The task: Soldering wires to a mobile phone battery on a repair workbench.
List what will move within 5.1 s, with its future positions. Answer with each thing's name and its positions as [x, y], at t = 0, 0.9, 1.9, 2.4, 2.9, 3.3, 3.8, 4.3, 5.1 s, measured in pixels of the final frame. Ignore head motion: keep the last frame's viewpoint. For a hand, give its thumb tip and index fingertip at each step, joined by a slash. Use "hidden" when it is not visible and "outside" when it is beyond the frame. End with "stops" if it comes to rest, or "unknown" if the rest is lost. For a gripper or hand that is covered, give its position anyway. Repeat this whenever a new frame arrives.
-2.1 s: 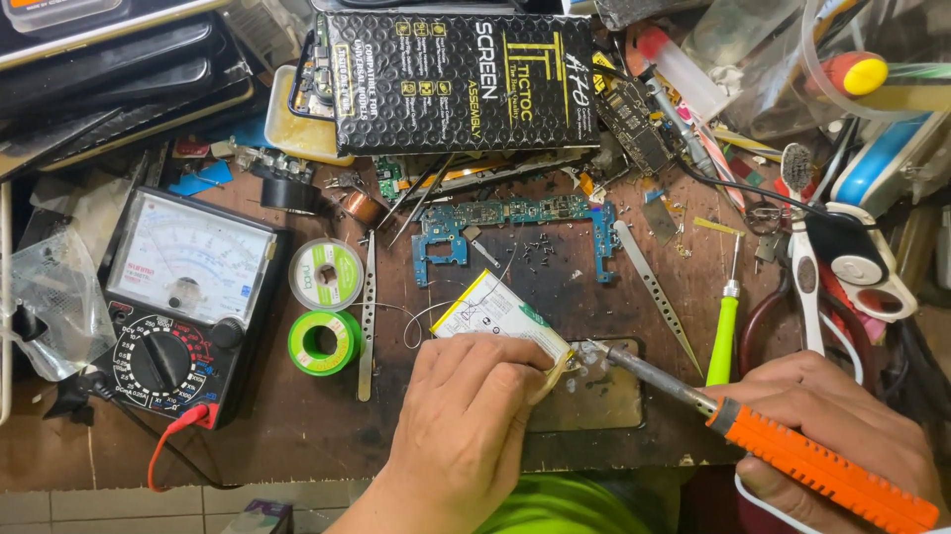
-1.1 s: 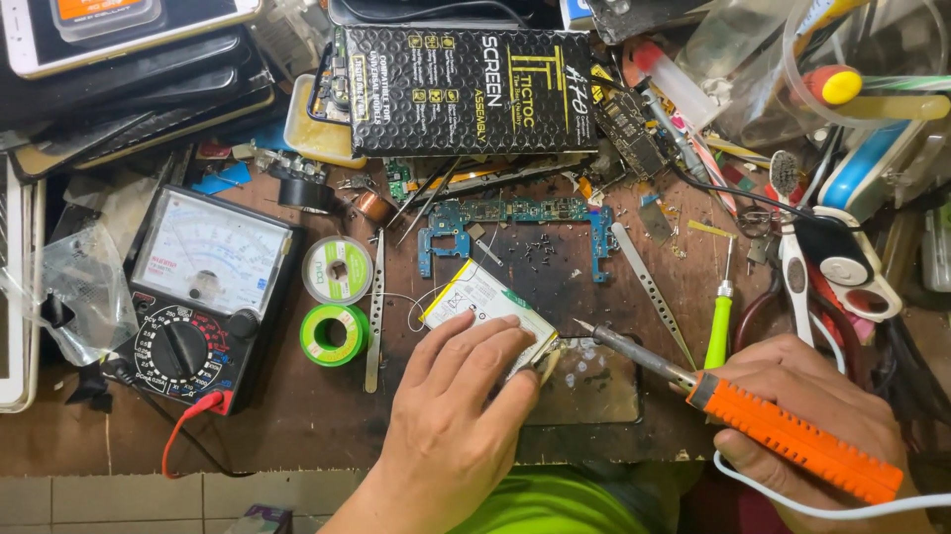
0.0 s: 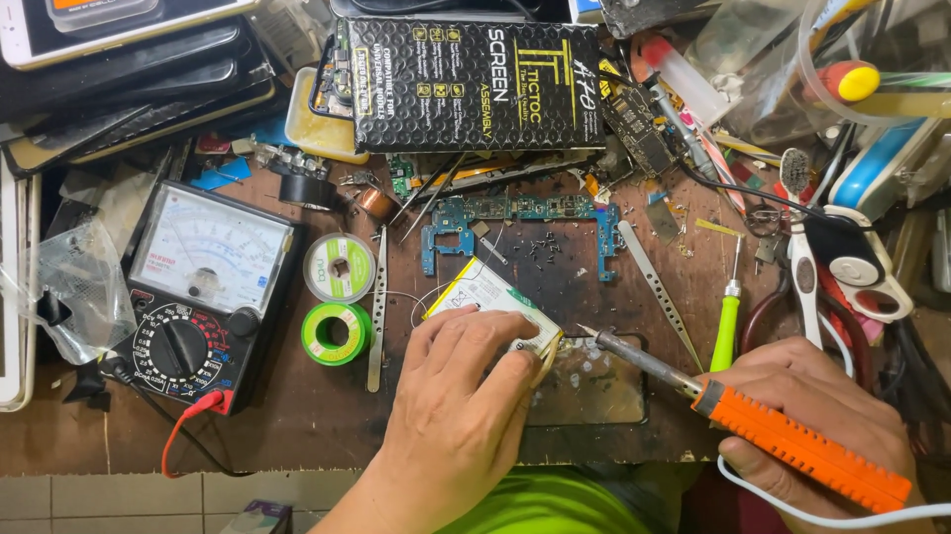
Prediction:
orange soldering iron: [750, 418] [747, 422] [738, 433] [733, 427] [735, 427] [794, 408] [844, 381] [858, 386] [653, 330]
thin silver solder wire: [419, 300] [419, 300] [419, 300] [419, 300] [419, 300] [419, 300] hidden hidden [494, 403]
left hand: [523, 366]/[525, 364] [514, 359]/[527, 360] [526, 361]/[530, 367] [532, 359]/[528, 368] [529, 365]/[526, 370] [428, 380]/[423, 380] [418, 345]/[415, 355] [489, 300]/[491, 302] [536, 428]/[531, 437]
right hand: [724, 444]/[702, 400] [719, 443]/[697, 406] [712, 454]/[674, 395] [712, 453]/[675, 398] [715, 451]/[675, 395] [774, 432]/[734, 381] [834, 397]/[772, 370] [844, 403]/[793, 389] [594, 376]/[606, 334]

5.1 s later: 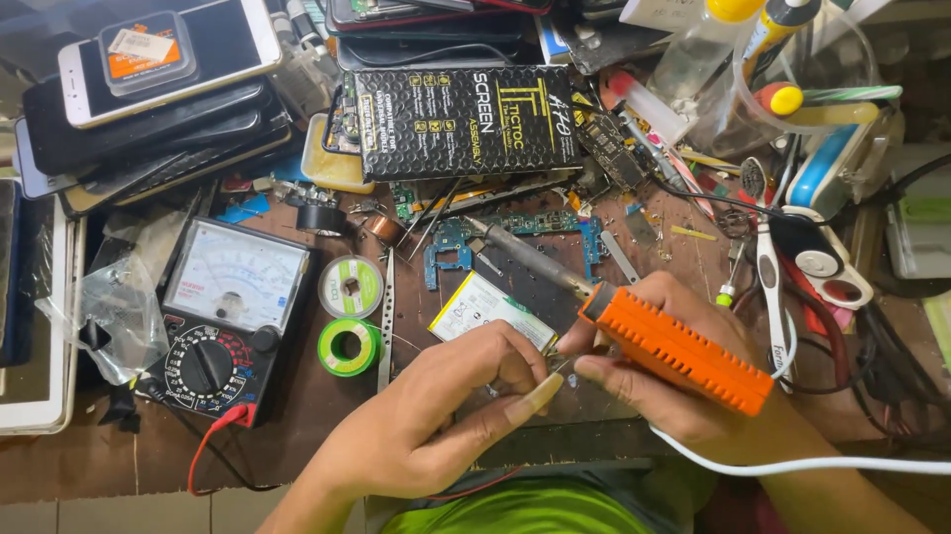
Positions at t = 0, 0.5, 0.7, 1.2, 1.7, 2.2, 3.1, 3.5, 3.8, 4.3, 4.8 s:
orange soldering iron: [632, 322] [669, 279] [667, 296] [719, 363] [732, 389] [727, 385] [721, 382] stops
thin silver solder wire: [493, 390] [493, 384] [478, 383] [442, 381] [410, 379] stops
left hand: [528, 400]/[526, 413] [518, 394]/[519, 404] [505, 383]/[502, 389] [505, 393]/[505, 398] [507, 397]/[504, 400] [507, 396]/[509, 398] [507, 394]/[510, 398] [514, 396]/[507, 400] stops
right hand: [583, 367]/[591, 329] [608, 346]/[617, 328] [601, 346]/[605, 336] [684, 394]/[653, 350] [709, 417]/[697, 397] [700, 408]/[691, 395] stops

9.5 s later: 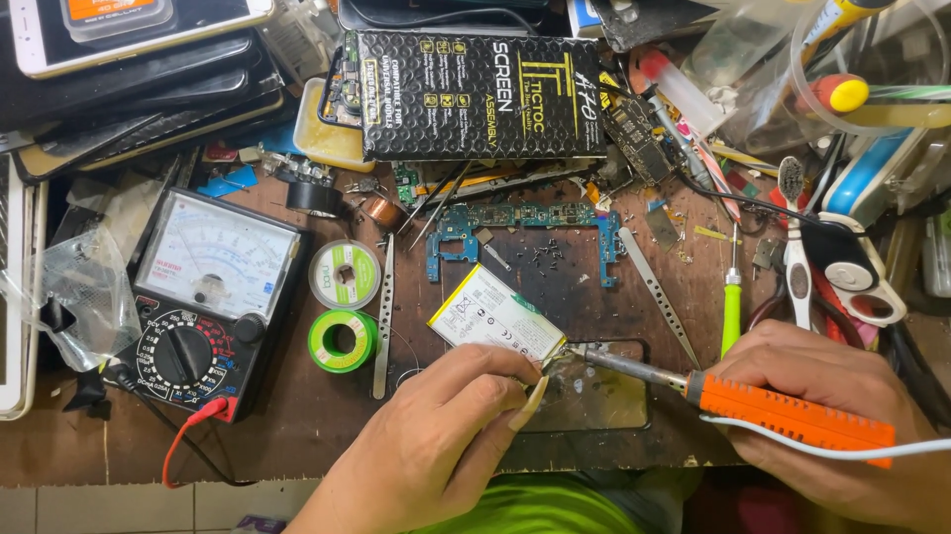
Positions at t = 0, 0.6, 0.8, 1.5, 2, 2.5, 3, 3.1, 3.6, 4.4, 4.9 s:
orange soldering iron: [744, 402] [744, 403] [744, 403] [757, 401] [798, 370] [787, 371] [762, 383] [760, 386] [759, 392] [752, 400] [751, 400]
white phone battery: [496, 322] [497, 323] [497, 323] [498, 331] [500, 341] [503, 332] [497, 325] stops
thin silver solder wire: [404, 372] [405, 373] [405, 373] [415, 370] [422, 367] [455, 324] [453, 314] stops
left hand: [517, 406]/[508, 410] [519, 406]/[509, 412] [519, 407]/[511, 411] [482, 416]/[483, 411] [406, 361]/[404, 366] [538, 386]/[529, 392] [538, 372]/[528, 380] stops
right hand: [717, 423]/[703, 402] [718, 421]/[703, 405] [717, 422]/[703, 404] [725, 418]/[712, 405] [748, 390]/[729, 379] [737, 396]/[718, 382] [727, 407]/[714, 392] [727, 407]/[713, 393] [731, 407]/[716, 397] [721, 414]/[710, 407] [719, 414]/[707, 407]

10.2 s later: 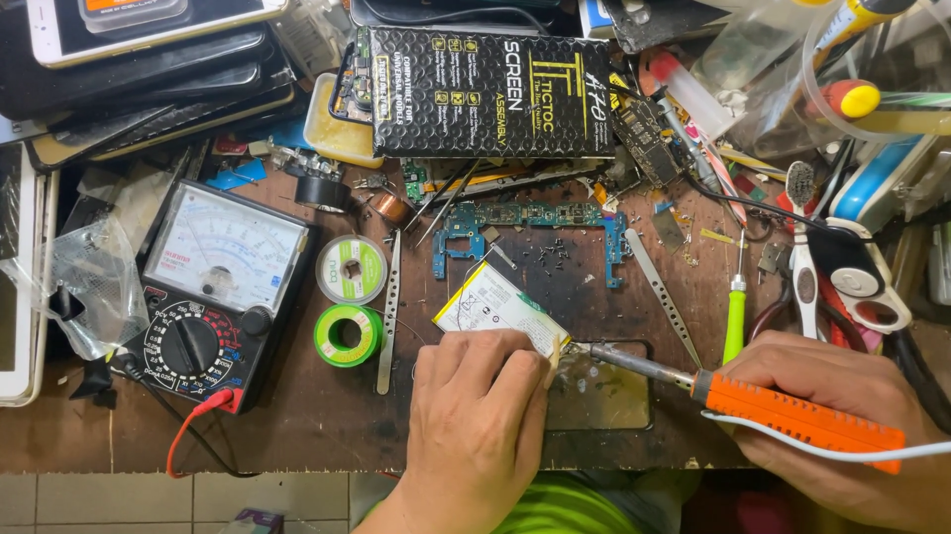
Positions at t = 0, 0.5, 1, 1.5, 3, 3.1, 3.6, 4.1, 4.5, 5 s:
thin silver solder wire: [459, 310] [460, 311] [459, 312] [450, 336] [458, 320] stops
left hand: [539, 370]/[530, 379] [541, 370]/[532, 379] [541, 369]/[532, 378] [543, 373]/[548, 373] [545, 364]/[536, 372] [547, 370]/[538, 377] [532, 375]/[544, 374] [519, 378]/[538, 376] [530, 377]/[534, 374] [530, 374]/[531, 374]

